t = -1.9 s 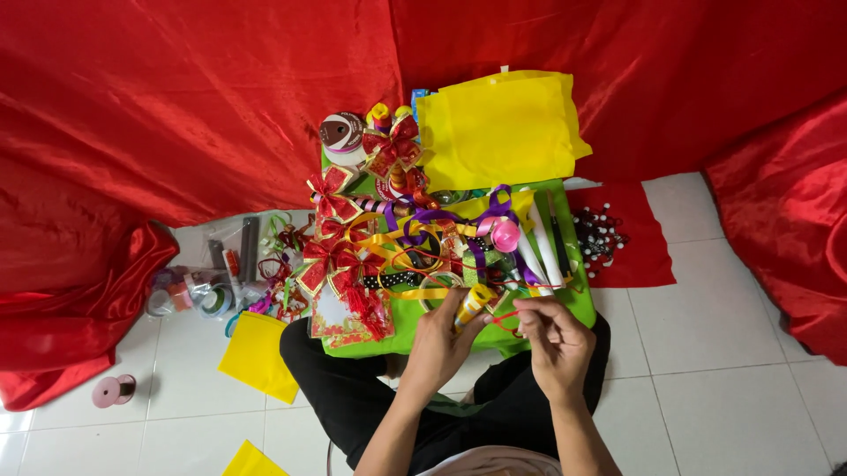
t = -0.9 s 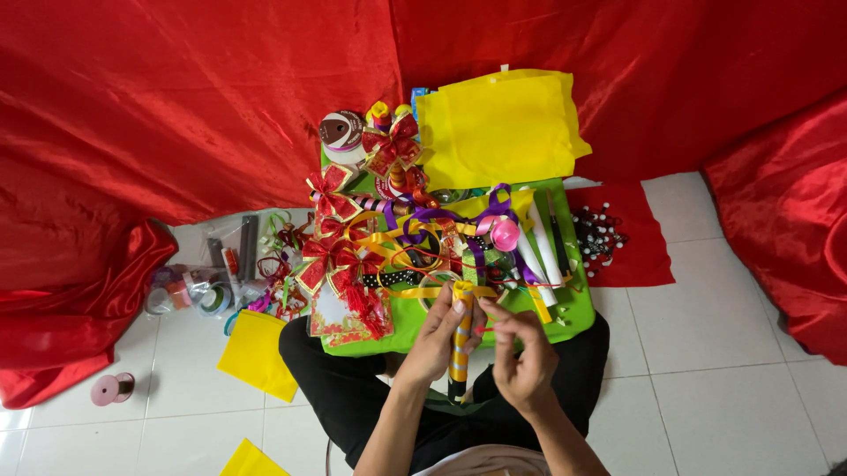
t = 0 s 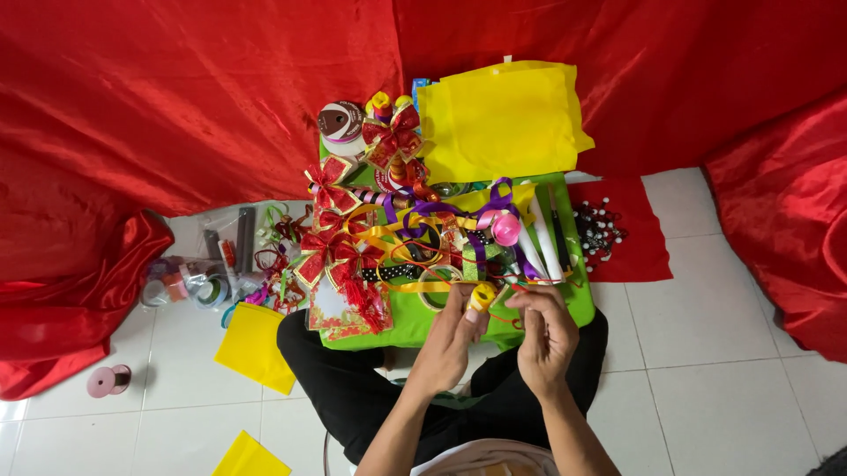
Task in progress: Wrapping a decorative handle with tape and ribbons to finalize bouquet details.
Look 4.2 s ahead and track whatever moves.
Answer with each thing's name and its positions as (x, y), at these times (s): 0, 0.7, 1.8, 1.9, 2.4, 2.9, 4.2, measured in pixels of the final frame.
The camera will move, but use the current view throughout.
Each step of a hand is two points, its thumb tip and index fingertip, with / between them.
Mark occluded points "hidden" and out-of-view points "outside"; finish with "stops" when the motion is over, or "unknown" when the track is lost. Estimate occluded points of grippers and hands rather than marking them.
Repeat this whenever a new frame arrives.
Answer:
yellow and silver striped handle with black end: (475, 311) (446, 320) (442, 309) (442, 309) (431, 303) (431, 302) (436, 311)
thin red ribbon: (504, 315) (485, 313) (472, 335) (472, 335) (471, 331) (478, 345) (485, 310)
left hand: (474, 309)/(486, 296) (431, 271)/(458, 283) (443, 309)/(447, 279) (445, 310)/(448, 278) (426, 300)/(435, 274) (424, 296)/(432, 267) (429, 279)/(444, 270)
right hand: (525, 307)/(511, 304) (506, 308)/(490, 298) (457, 362)/(459, 351) (457, 361)/(460, 350) (483, 342)/(464, 344) (476, 346)/(461, 345) (497, 324)/(497, 313)

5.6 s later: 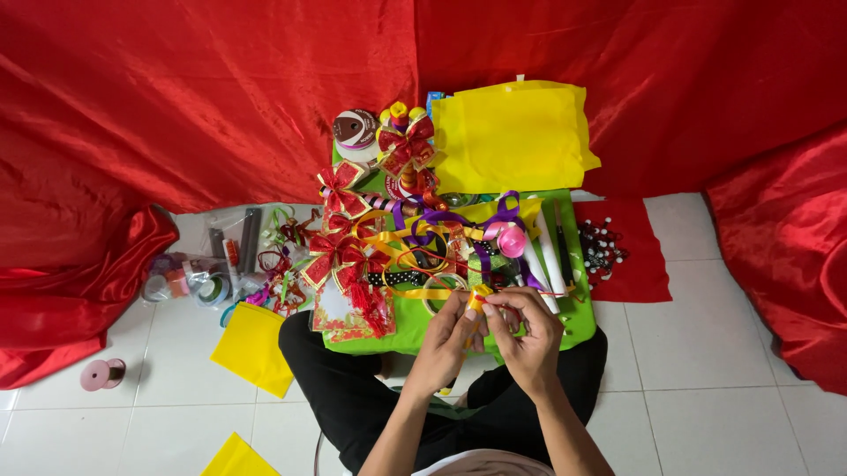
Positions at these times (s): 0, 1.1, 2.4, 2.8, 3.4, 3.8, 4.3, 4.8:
yellow and silver striped handle with black end: (474, 309) (467, 320) (479, 324) (472, 325) (463, 326) stops
thin red ribbon: (484, 303) (504, 321) (480, 308) (463, 302) stops
left hand: (475, 313)/(486, 303) (477, 333)/(480, 300) (487, 336)/(495, 323) (465, 327)/(481, 324) (453, 316)/(479, 321) stops
right hand: (486, 309)/(489, 301) (518, 325)/(514, 313) (489, 330)/(490, 315) (480, 337)/(478, 317) (468, 350)/(461, 322) (468, 352)/(461, 327) (473, 347)/(472, 333) (475, 348)/(476, 332)

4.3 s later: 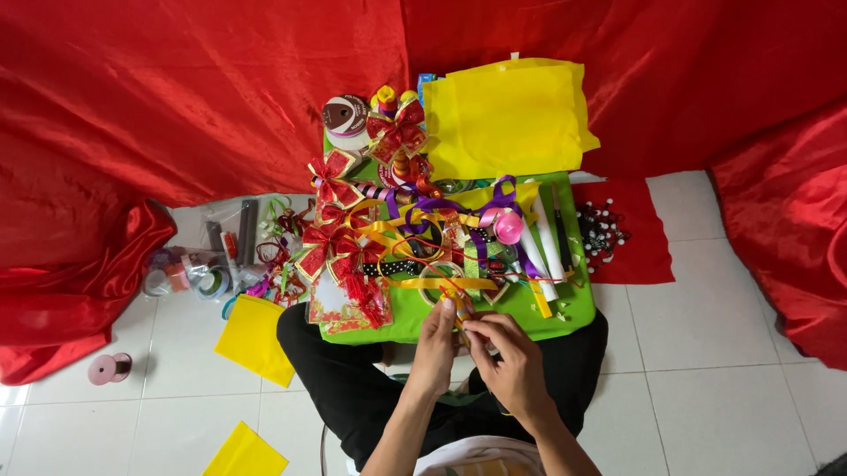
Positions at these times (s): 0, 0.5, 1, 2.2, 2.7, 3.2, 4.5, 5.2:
yellow and silver striped handle with black end: (458, 317) (461, 317) (469, 318) (464, 328) (468, 337) (464, 356) (419, 321) (431, 307)
thin red ribbon: (455, 291) (456, 291) (459, 305) (458, 299) (454, 299) (459, 321) (459, 289) (457, 267)
left hand: (446, 300)/(471, 308) (447, 301)/(473, 311) (471, 327)/(482, 315) (473, 336)/(477, 316) (457, 322)/(469, 320) (420, 313)/(440, 310) (448, 316)/(442, 304) (459, 275)/(458, 278)
right hand: (469, 337)/(467, 322) (471, 337)/(471, 321) (479, 326)/(481, 311) (483, 351)/(461, 310) (482, 356)/(463, 301) (479, 330)/(459, 298) (479, 296)/(475, 290) (474, 276)/(464, 262)

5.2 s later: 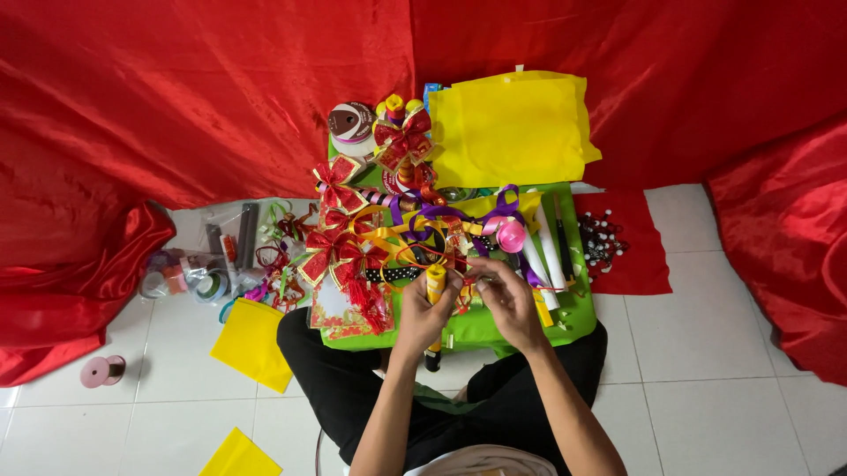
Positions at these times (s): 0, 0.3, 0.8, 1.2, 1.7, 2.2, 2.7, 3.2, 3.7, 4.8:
yellow and silver striped handle with black end: (434, 315) (431, 311) (430, 308) (417, 304) (423, 305) (421, 307) (428, 308) (429, 313) (448, 332) (456, 304)
thin red ribbon: (461, 275) (458, 276) (458, 276) (481, 279) (454, 287) (469, 275) (466, 267) (462, 280) (468, 266) (461, 281)
left hand: (462, 283)/(461, 286) (455, 279)/(456, 285) (455, 276)/(454, 282) (433, 266)/(434, 273) (452, 276)/(452, 282) (447, 278)/(449, 284) (466, 289)/(460, 296) (465, 288)/(460, 295) (438, 277)/(453, 278) (458, 296)/(470, 289)
right hand: (477, 284)/(468, 270) (472, 286)/(464, 282) (472, 284)/(465, 276) (564, 284)/(555, 303) (464, 294)/(457, 287) (497, 277)/(493, 286) (483, 282)/(468, 257) (470, 293)/(469, 287) (482, 268)/(485, 265) (470, 308)/(469, 310)

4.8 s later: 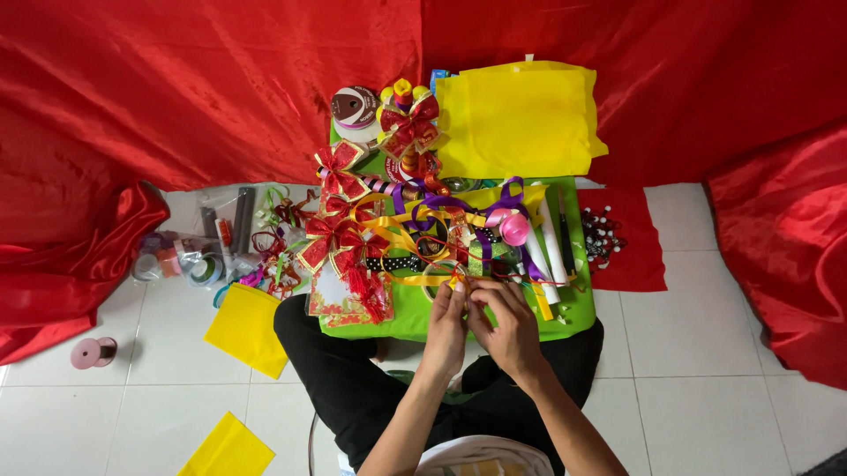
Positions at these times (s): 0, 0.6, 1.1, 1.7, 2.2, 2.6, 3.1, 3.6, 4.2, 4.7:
yellow and silver striped handle with black end: (457, 296) (457, 300) (467, 299) (478, 299) (488, 301) (493, 306) (497, 308) stops
thin red ribbon: (462, 274) (462, 277) (457, 278) (465, 282) (438, 286) (477, 300) (477, 302) (476, 304) (479, 305) (467, 301)
left hand: (459, 288)/(470, 282) (460, 289)/(462, 281) (456, 289)/(457, 278) (439, 283)/(447, 282) (386, 273)/(355, 268) (484, 308)/(478, 302) (480, 309)/(486, 303) (477, 318)/(479, 311) (474, 315)/(481, 313) (473, 311)/(477, 314)
right hand: (472, 301)/(471, 302) (475, 301)/(475, 302) (485, 306)/(485, 306) (496, 301)/(496, 301) (499, 302)/(501, 303) (498, 311)/(497, 311) (496, 312)/(496, 313) (495, 311)/(496, 311) (498, 315)/(489, 303) (490, 318)/(487, 309)

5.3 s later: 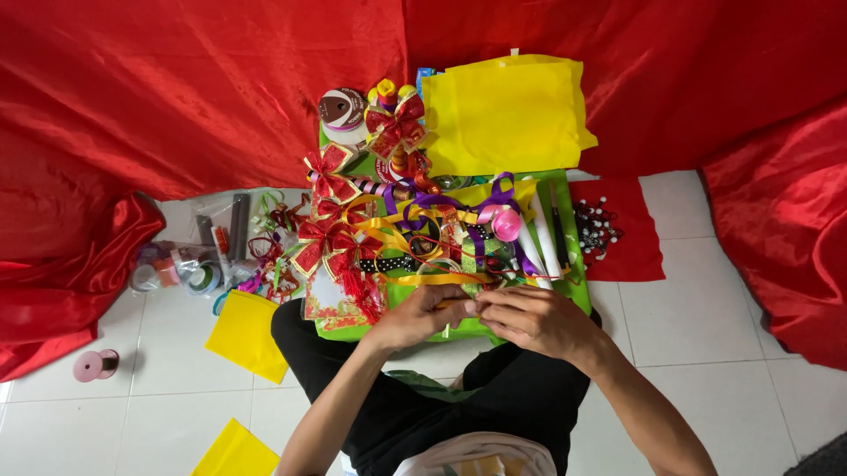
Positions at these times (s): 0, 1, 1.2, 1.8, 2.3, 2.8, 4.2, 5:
yellow and silver striped handle with black end: (495, 309) (508, 326) (511, 327) (505, 314) (495, 300) (496, 303) (500, 315) (492, 297)
thin red ribbon: (463, 299) (483, 316) (479, 315) (476, 306) (468, 304) (474, 311) (536, 317) (527, 302)
left hand: (471, 306)/(472, 318) (471, 325)/(475, 321) (470, 330)/(475, 322) (465, 320)/(469, 315) (464, 308)/(463, 305) (467, 307)/(466, 306) (461, 325)/(464, 319) (457, 310)/(464, 294)
right hand: (488, 317)/(486, 316) (497, 313)/(500, 313) (489, 306)/(492, 309) (483, 305)/(473, 300) (468, 320)/(475, 332) (480, 338)/(480, 335) (482, 315)/(471, 302) (472, 303)/(472, 297)

